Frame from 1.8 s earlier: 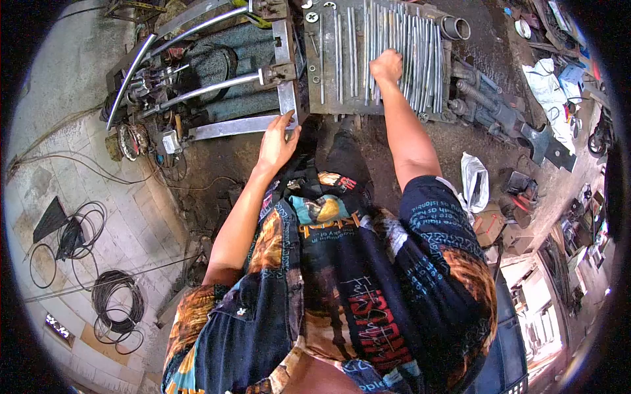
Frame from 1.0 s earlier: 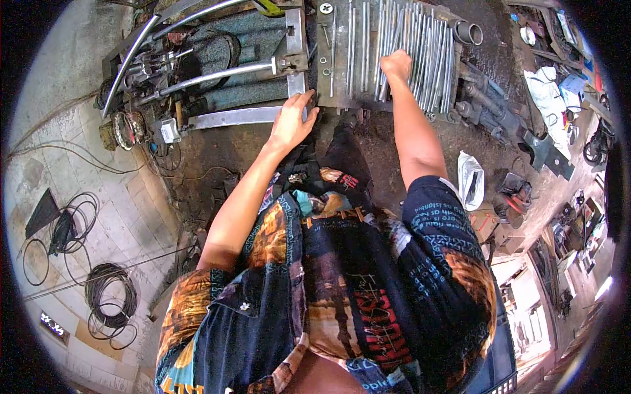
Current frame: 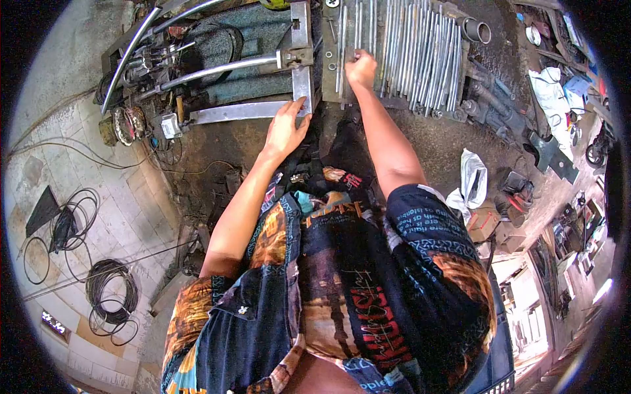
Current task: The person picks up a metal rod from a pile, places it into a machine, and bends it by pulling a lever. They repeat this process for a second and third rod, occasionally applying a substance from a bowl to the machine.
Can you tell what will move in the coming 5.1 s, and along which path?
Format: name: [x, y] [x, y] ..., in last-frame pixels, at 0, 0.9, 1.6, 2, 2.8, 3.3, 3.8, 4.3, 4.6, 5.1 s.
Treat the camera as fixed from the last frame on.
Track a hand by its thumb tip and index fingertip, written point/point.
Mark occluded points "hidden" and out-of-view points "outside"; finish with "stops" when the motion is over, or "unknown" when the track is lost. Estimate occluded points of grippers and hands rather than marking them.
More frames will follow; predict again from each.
straight metal rod: [356, 45] [356, 47] [350, 51] [347, 64] stops
straight metal rod: [360, 48] [360, 48] [360, 48] [360, 48] [353, 58] stops
pair of straight metal rods: [373, 42] [373, 42] [373, 42] [373, 42] [373, 42] [372, 50] [366, 49] [360, 53] [357, 54] [358, 59]
left hand: [308, 116]/[304, 97] [307, 121]/[303, 103] [307, 126]/[302, 109] [311, 124]/[307, 107] [314, 128]/[309, 111] [320, 126]/[316, 109] [320, 130]/[315, 114] stops
right hand: [352, 60]/[355, 51] [353, 66]/[358, 57] [350, 64]/[349, 65] [350, 75]/[353, 73] [349, 80]/[353, 75] [363, 66]/[370, 58] [359, 65]/[370, 55] [358, 71]/[362, 62] [359, 71]/[362, 63] [361, 79]/[367, 71]

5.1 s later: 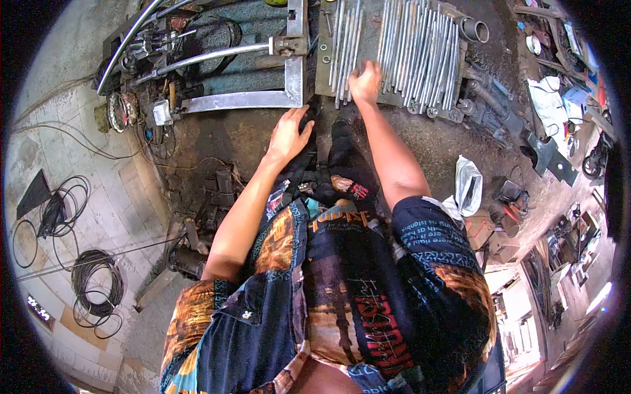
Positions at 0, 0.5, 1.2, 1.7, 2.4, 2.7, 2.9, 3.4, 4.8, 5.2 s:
straight metal rod: [382, 44] [383, 48] [362, 53] [357, 55] hidden hidden hidden hidden hidden hidden
left hand: [312, 122]/[307, 105] [316, 126]/[311, 109] [311, 130]/[306, 114] [305, 118]/[298, 101] [209, 139]/[198, 125] [167, 161]/[157, 150] [162, 162]/[153, 152] [145, 148]/[139, 141] [146, 113]/[142, 106] [150, 110]/[147, 103]
right hand: [356, 72]/[362, 64] [369, 83]/[374, 62] [359, 78]/[365, 69] [346, 92]/[350, 85] [248, 108]/[255, 103] [196, 134]/[198, 126] [183, 136]/[186, 128] [139, 104]/[143, 97] [123, 52]/[125, 33] [122, 52]/[126, 34]

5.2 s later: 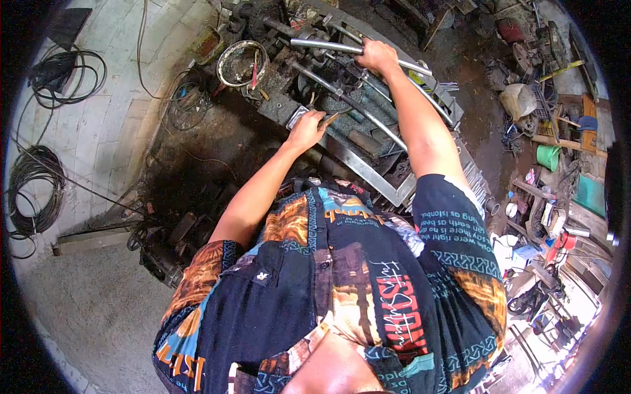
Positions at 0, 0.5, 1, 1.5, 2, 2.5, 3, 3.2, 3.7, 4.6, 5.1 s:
left hand: [324, 123]/[323, 113] [337, 122]/[338, 109] [338, 122]/[341, 111] [336, 121]/[338, 114] stops

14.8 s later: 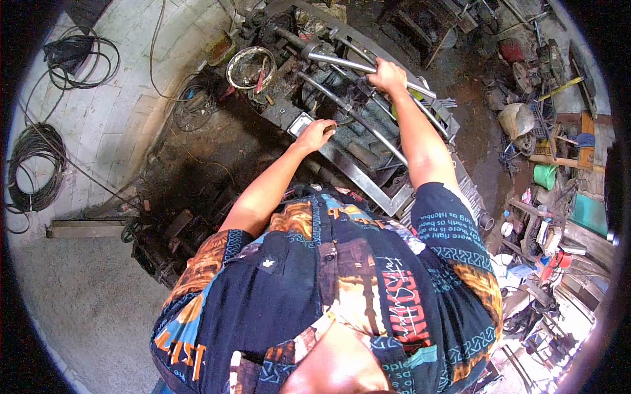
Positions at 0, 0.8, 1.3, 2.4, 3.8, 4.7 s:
small wooden-handled brush: [336, 125] [337, 125] [337, 126] [337, 127] [329, 132] [312, 142]
left hand: [334, 132]/[334, 124] [334, 132]/[335, 124] [334, 132]/[335, 124] [335, 132]/[334, 124] [331, 134]/[329, 129] [312, 155]/[313, 142]

